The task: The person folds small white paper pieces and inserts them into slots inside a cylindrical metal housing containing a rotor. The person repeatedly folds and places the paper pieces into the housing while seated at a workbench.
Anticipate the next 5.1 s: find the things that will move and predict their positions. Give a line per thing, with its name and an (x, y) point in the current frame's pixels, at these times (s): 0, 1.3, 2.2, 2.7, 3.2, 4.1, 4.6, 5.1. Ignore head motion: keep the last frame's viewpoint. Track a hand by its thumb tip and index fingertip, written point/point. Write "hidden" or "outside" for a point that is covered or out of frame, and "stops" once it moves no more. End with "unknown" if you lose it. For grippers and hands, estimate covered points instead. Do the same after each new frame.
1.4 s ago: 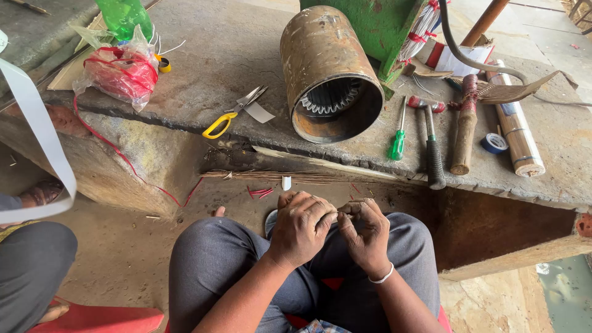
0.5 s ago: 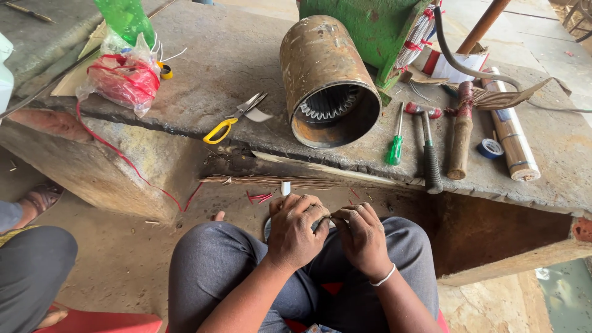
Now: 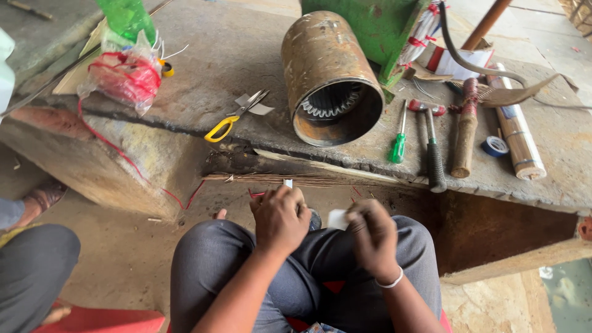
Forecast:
cylindrical metal housing: (330, 78) (330, 78) (336, 88) (341, 91) (334, 81) stops
small white paper piece: (339, 219) (436, 121) (409, 103) (426, 104) (445, 121) (342, 218) (335, 211) (326, 210)
left hand: (308, 207)/(300, 207) (263, 74)/(267, 70) (292, 14)/(281, 31) (287, 33)/(288, 50) (301, 1)/outside (336, 219)/(337, 212) (333, 210)/(333, 202) (316, 190)/(321, 185)
right hand: (350, 215)/(352, 217) (425, 114)/(416, 108) (399, 100)/(389, 99) (396, 101)/(405, 92) (420, 112)/(422, 104) (333, 236)/(337, 212) (337, 225)/(342, 215) (332, 219)/(330, 199)

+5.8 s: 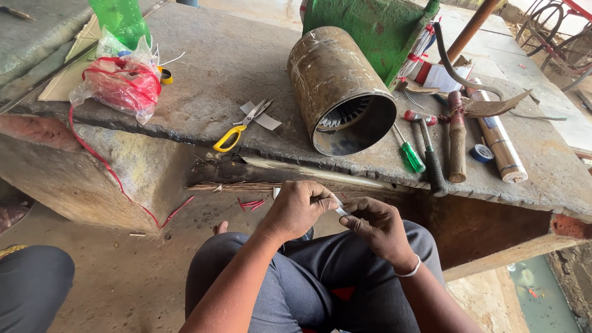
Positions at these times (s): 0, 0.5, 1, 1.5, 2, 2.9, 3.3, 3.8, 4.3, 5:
small white paper piece: (339, 208) (336, 205) (350, 130) (347, 126) (343, 123) (344, 123) hidden hidden hidden hidden
left hand: (338, 204)/(335, 201) (330, 187)/(327, 186) (328, 186)/(325, 173) (328, 192)/(324, 180) (330, 195)/(327, 183) (326, 206)/(324, 190) (326, 209)/(323, 193) (325, 214)/(322, 198) (325, 217)/(322, 200) (291, 138)/(272, 122)
right hand: (344, 221)/(344, 209) (342, 225)/(331, 201) (349, 143)/(343, 124) (345, 134)/(339, 117) (338, 133)/(351, 136) (341, 129)/(346, 122) (349, 121)/(349, 117) (350, 122)/(350, 118) (348, 123)/(348, 120) (353, 202)/(353, 194)

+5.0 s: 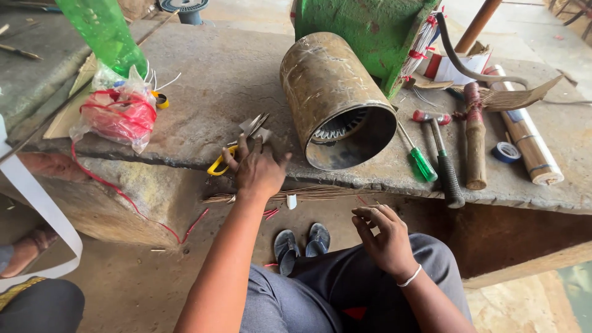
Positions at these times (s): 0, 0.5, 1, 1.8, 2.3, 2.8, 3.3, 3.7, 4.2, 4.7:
small white paper piece: (257, 131) (347, 266) (353, 268) (349, 266) (352, 268) (353, 271) (353, 271) (345, 263) stops
left hand: (289, 155)/(269, 138) (356, 244)/(344, 206) (357, 246)/(353, 227) (346, 237)/(346, 230) (352, 242)/(351, 231) (354, 242)/(352, 236) (353, 242)/(349, 237) (350, 240)/(347, 238) (349, 242)/(351, 243) (344, 239)/(349, 240)
right hand: (357, 221)/(356, 212) (367, 237)/(355, 220) (364, 243)/(363, 242) (358, 242)/(355, 233) (357, 246)/(354, 232) (358, 245)/(353, 237) (360, 243)/(356, 238) (359, 244)/(352, 243) stops

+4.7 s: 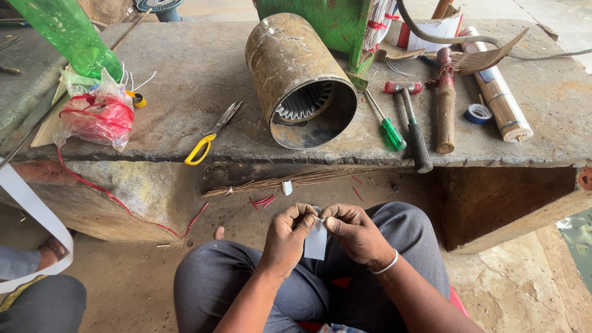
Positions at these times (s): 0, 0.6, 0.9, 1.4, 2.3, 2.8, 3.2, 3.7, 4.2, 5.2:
small white paper piece: (315, 240) (319, 239) (322, 240) (326, 234) (315, 244) (317, 233) (319, 223) (312, 241) (326, 234) hidden
left hand: (313, 216)/(318, 216) (319, 220)/(319, 221) (316, 220)/(315, 220) (318, 230)/(318, 229) (319, 222)/(314, 223) (320, 222)/(315, 224) (315, 224)/(310, 225) (309, 215)/(307, 218) (313, 219)/(311, 211) (318, 226)/(312, 214)
right hand: (329, 221)/(323, 218) (332, 219)/(328, 221) (335, 217)/(330, 220) (335, 224)/(332, 226) (325, 228)/(327, 221) (322, 224)/(326, 220) (323, 223)/(324, 219) (340, 208)/(336, 205) (328, 216)/(327, 215) (327, 235)/(327, 228)

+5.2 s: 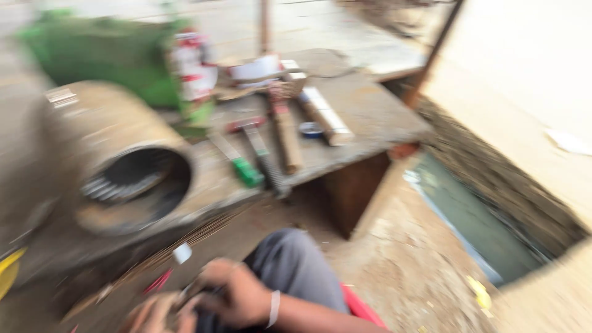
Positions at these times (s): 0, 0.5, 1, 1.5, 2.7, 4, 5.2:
small white paper piece: hidden hidden (206, 319) (180, 311) (191, 314) (187, 272) (176, 297)
right hand: (202, 307)/(199, 300) (197, 292)/(192, 286) (196, 302)/(199, 293) (203, 277)/(199, 270) (197, 286)/(194, 282) (215, 254)/(215, 251) (194, 306)/(189, 292)

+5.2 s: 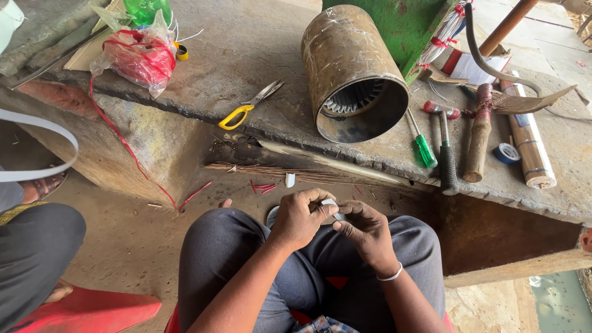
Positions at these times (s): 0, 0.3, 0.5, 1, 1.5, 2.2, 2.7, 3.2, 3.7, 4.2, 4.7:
small white paper piece: (333, 210) (338, 214) (332, 210) (359, 167) (361, 133) (364, 95) (362, 102) hidden hidden hidden hidden
left hand: (336, 207)/(333, 201) (334, 204)/(331, 199) (332, 202)/(332, 198) (330, 193)/(322, 173) (339, 204)/(334, 186) (342, 212)/(337, 196) (342, 215)/(336, 198) (342, 219)/(333, 208) (340, 223)/(331, 212) stops
right hand: (340, 226)/(340, 213) (335, 234)/(338, 216) (336, 233)/(334, 214) (358, 187)/(356, 167) (369, 124)/(359, 105) (362, 113)/(357, 94) (358, 112)/(367, 114) (355, 103)/(368, 107) (359, 104)/(369, 107) (376, 101)/(377, 85) (373, 100)/(373, 88)

